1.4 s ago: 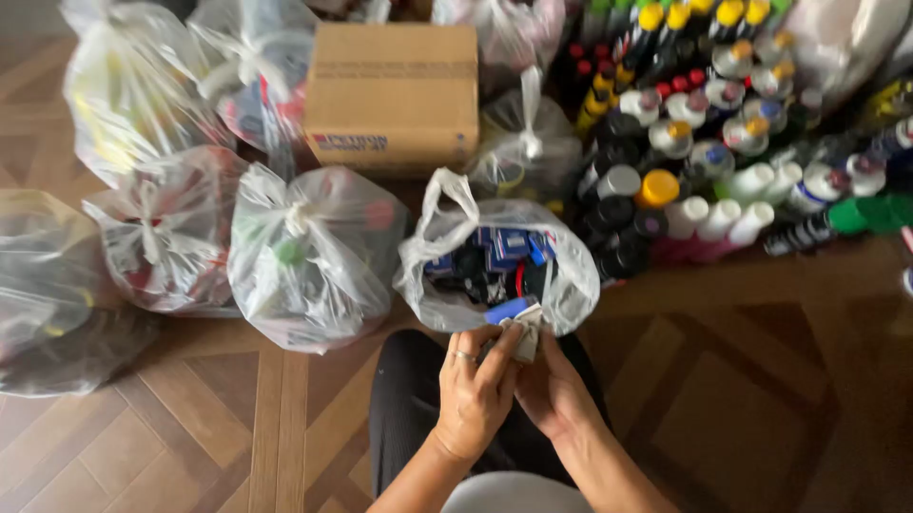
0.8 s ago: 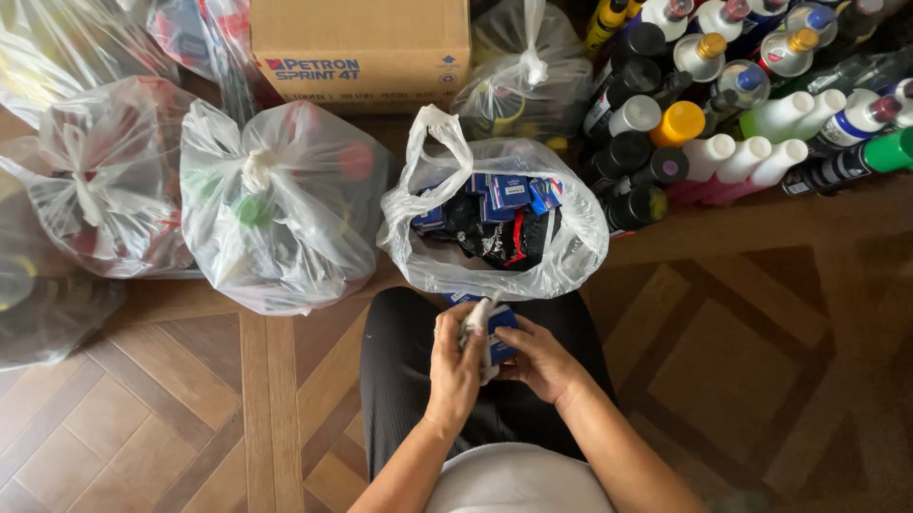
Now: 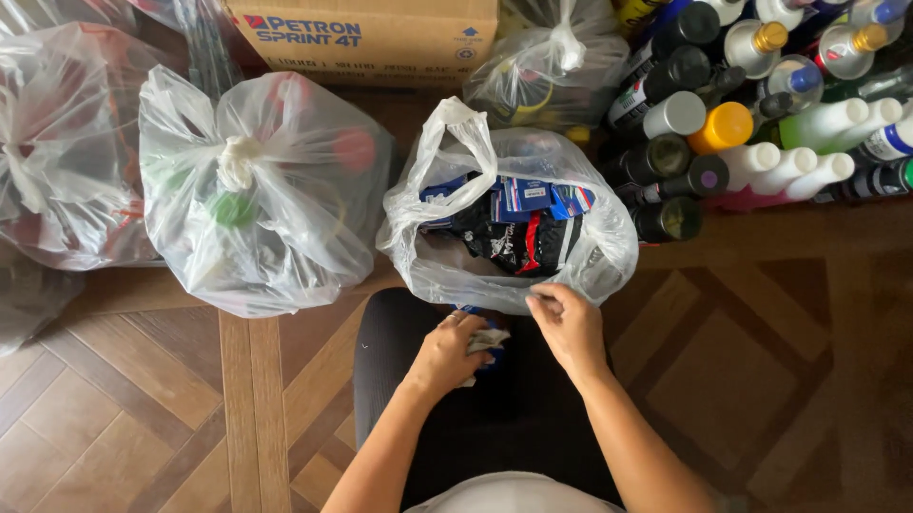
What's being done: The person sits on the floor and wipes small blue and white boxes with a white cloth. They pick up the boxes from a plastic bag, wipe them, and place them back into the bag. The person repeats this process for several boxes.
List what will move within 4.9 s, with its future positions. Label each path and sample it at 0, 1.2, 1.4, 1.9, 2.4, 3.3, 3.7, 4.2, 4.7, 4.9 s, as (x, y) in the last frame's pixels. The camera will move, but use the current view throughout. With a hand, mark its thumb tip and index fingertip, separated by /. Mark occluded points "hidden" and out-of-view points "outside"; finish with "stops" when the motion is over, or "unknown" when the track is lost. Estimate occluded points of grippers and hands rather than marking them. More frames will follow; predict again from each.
white cloth: (485, 342) (440, 297) (510, 342) (568, 414) (569, 395) (509, 399) (557, 384) (524, 393) (543, 425) (567, 443)
small blue and white box: (526, 195) (512, 318) (529, 365) (590, 387) (597, 421) (589, 408) (584, 414) (577, 419) (585, 497) hidden
left hand: (489, 359)/(486, 327) (439, 285)/(412, 238) (501, 346)/(502, 296) (578, 443)/(579, 394) (542, 410)/(569, 381) (526, 403)/(521, 375) (550, 405)/(570, 383) (542, 408)/(543, 373) (554, 439)/(562, 407) (563, 459)/(581, 430)
right hand: (524, 302)/(532, 292) (504, 337)/(528, 277) (500, 367)/(529, 303) (549, 395)/(574, 313) (555, 414)/(583, 323) (549, 399)/(596, 307) (595, 361)/(569, 306) (587, 380)/(572, 328) (577, 442)/(570, 332) (554, 418)/(564, 351)

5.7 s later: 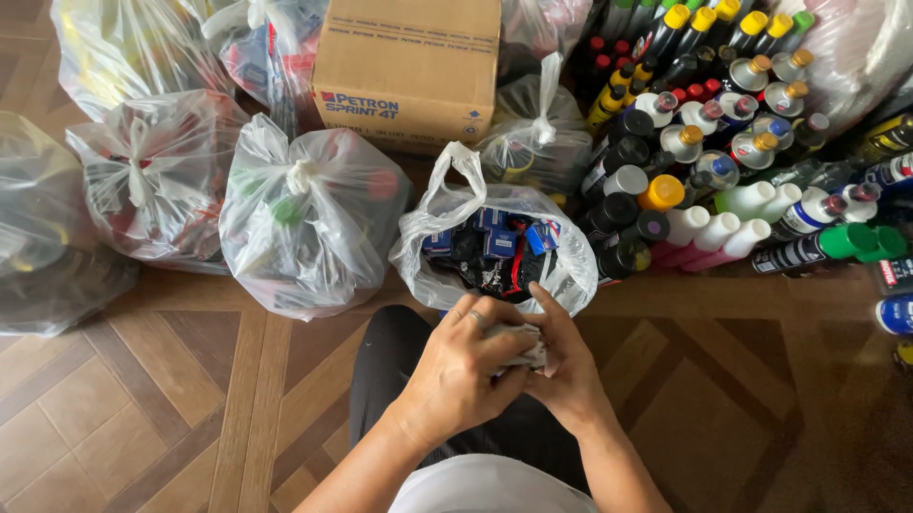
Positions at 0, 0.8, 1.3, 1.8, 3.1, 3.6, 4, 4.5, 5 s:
white cloth: (525, 349) (469, 302) (493, 318) (478, 309) (435, 320) (445, 325) (452, 327) (456, 281) (549, 329)
small blue and white box: hidden (513, 333) (536, 326) (522, 316) (491, 344) (486, 328) hidden hidden hidden
small blue and white box: (499, 244) (499, 244) (499, 244) (499, 244) (499, 244) (499, 244) (492, 233) (494, 283) (554, 328)
left hand: (522, 367)/(538, 346) (474, 307)/(480, 297) (509, 327)/(503, 318) (494, 319)/(488, 304) (448, 325)/(441, 323) (458, 328)/(449, 324) (454, 333)/(452, 322) (469, 292)/(465, 265) (538, 349)/(556, 316)
right hand: (511, 384)/(533, 291) (537, 333)/(536, 315) (559, 330)/(535, 294) (550, 331)/(526, 296) (490, 361)/(501, 327) (486, 346)/(495, 316) (496, 260)/(502, 210) (495, 311)/(498, 263) (517, 364)/(531, 294)

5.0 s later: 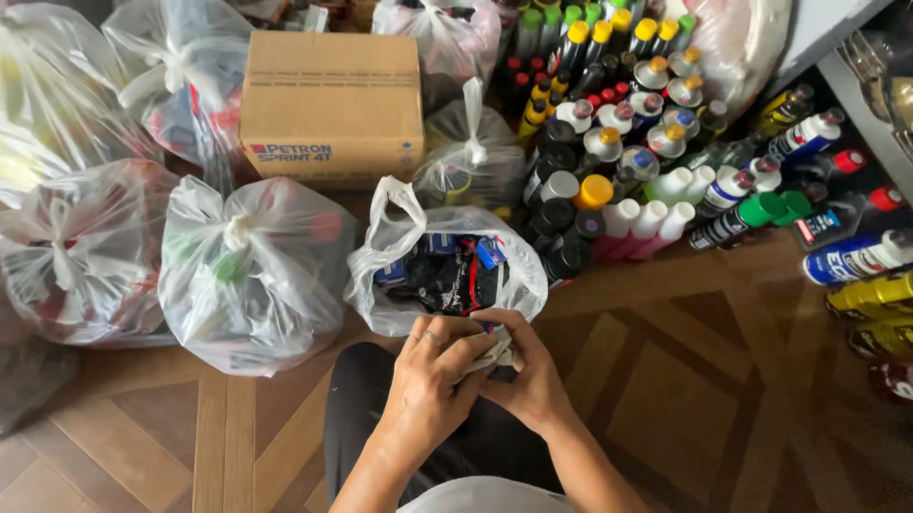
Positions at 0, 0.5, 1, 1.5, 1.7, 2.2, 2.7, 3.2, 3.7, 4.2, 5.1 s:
white cloth: (492, 352) (502, 362) (510, 388) (462, 347) (443, 347) (436, 349) (462, 344) (467, 361) (435, 342) (458, 341) (455, 330)
small blue and white box: (502, 349) (503, 379) (503, 364) (503, 349) (495, 372) (484, 366) (476, 367) (490, 372) (481, 351) (490, 343) (482, 348)
left hand: (486, 372)/(497, 339) (493, 374)/(508, 346) (511, 415)/(522, 384) (477, 366)/(471, 342) (462, 357)/(455, 345) (453, 360)/(447, 339) (456, 365)/(461, 328) (464, 378)/(469, 347) (448, 353)/(448, 331) (459, 363)/(463, 331) (452, 355)/(456, 318)
right hand: (474, 390)/(476, 320) (488, 410)/(488, 340) (490, 423)/(476, 355) (493, 383)/(501, 321) (494, 410)/(488, 337) (480, 397)/(478, 331) (463, 399)/(471, 331) (466, 402)/(467, 348) (476, 376)/(481, 324) (479, 371)/(490, 314) (469, 380)/(478, 314)

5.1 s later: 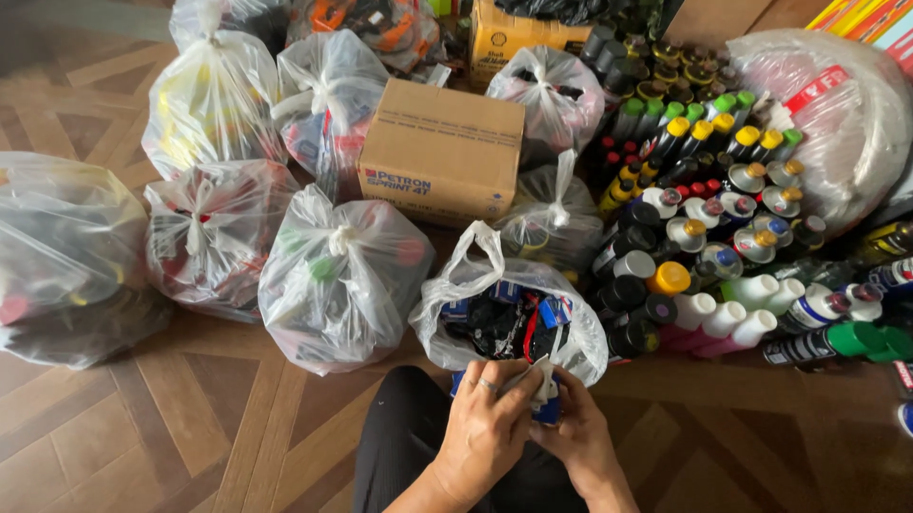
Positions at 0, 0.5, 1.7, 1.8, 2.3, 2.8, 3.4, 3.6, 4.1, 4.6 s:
white cloth: (536, 382) (538, 380) (440, 370) (418, 354) (441, 351) (474, 356) (546, 368) (541, 375) (577, 409) (553, 359)
small blue and white box: (548, 405) (555, 382) hidden hidden hidden hidden hidden hidden hidden hidden
small blue and white box: (553, 311) (553, 311) (553, 311) (553, 311) (551, 307) (533, 361) (552, 393) (548, 395) (544, 368) (572, 378)
left hand: (528, 405)/(541, 371) (525, 406)/(536, 365) (453, 385)/(432, 365) (435, 366)/(410, 355) (445, 364)/(436, 357) (438, 301)/(414, 294) (540, 384)/(545, 357) (536, 382)/(545, 362) (570, 419)/(581, 407) (542, 377)/(555, 344)
right hand: (529, 434)/(547, 369) (548, 405)/(541, 374) (526, 370)/(540, 356) (544, 352)/(556, 339) (548, 321)/(559, 293) (528, 363)/(545, 346) (524, 406)/(543, 371) (525, 413)/(547, 376) (540, 412)/(590, 348) (553, 394)/(579, 350)

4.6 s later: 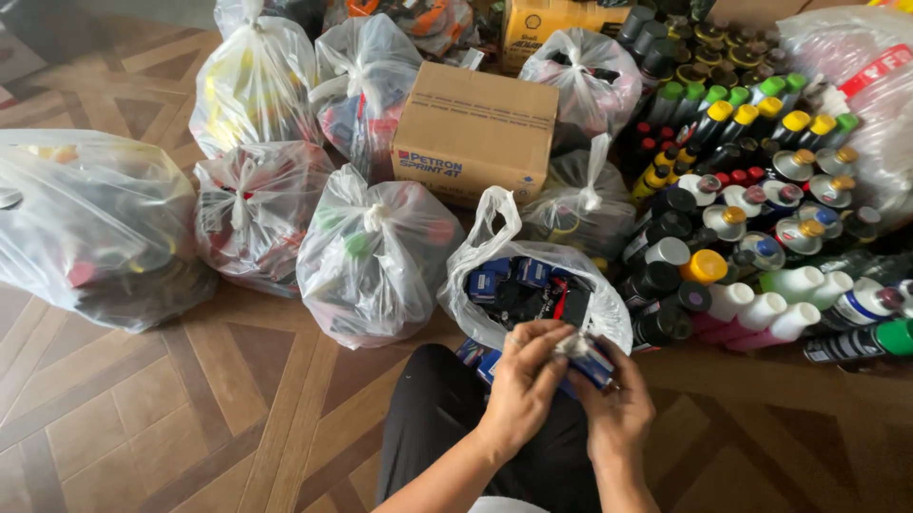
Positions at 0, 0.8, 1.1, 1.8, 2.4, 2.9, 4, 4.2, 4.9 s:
white cloth: (573, 346) (537, 321) (524, 339) (526, 337) (510, 347) (497, 367) hidden hidden (598, 310)
small blue and white box: (592, 366) (557, 366) (561, 383) (554, 380) (530, 396) (521, 393) (527, 377) (528, 375) hidden
small blue and white box: (482, 285) (482, 285) (482, 285) (482, 285) (482, 285) (482, 285) (519, 291) (526, 292) (593, 345)
left hand: (561, 363)/(575, 332) (534, 342)/(534, 311) (530, 353)/(537, 338) (526, 343)/(529, 321) (520, 364)/(521, 341) (527, 390)/(513, 353) (481, 284)/(487, 268) (515, 318)/(520, 276) (581, 325)/(594, 289)
right hand: (573, 381)/(599, 340) (577, 383)/(578, 349) (590, 403)/(583, 372) (561, 418)/(572, 358) (542, 415)/(541, 359) (531, 404)/(538, 370) (511, 400)/(516, 385) (535, 350)/(541, 330) (610, 344)/(590, 336)

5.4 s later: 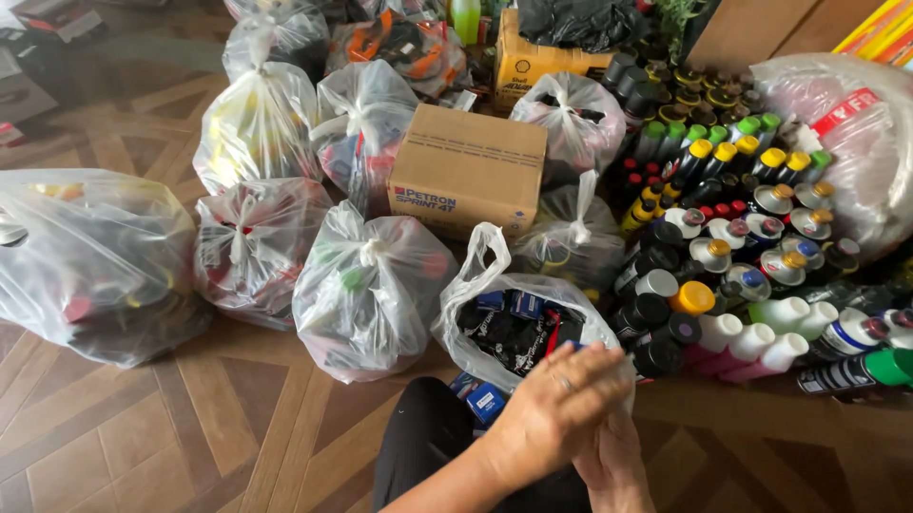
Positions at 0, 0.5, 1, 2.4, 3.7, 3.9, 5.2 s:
white cloth: (594, 356) (594, 373) (585, 377) (568, 351) (561, 348) (558, 345) (493, 420)
small blue and white box: (568, 348) (590, 413) (606, 391) (582, 388) (586, 381) (586, 375) hidden
left hand: (603, 412)/(627, 378) (585, 385)/(599, 362) (573, 389)/(587, 367) (567, 365)/(568, 347) (586, 375)/(575, 339) (567, 358)/(569, 344) (488, 421)/(495, 417)
right hand: (609, 384)/(586, 370) (600, 398)/(595, 379) (570, 413)/(601, 356) (577, 406)/(600, 344) (584, 383)/(588, 352) (585, 378)/(597, 347) (537, 328)/(533, 288)

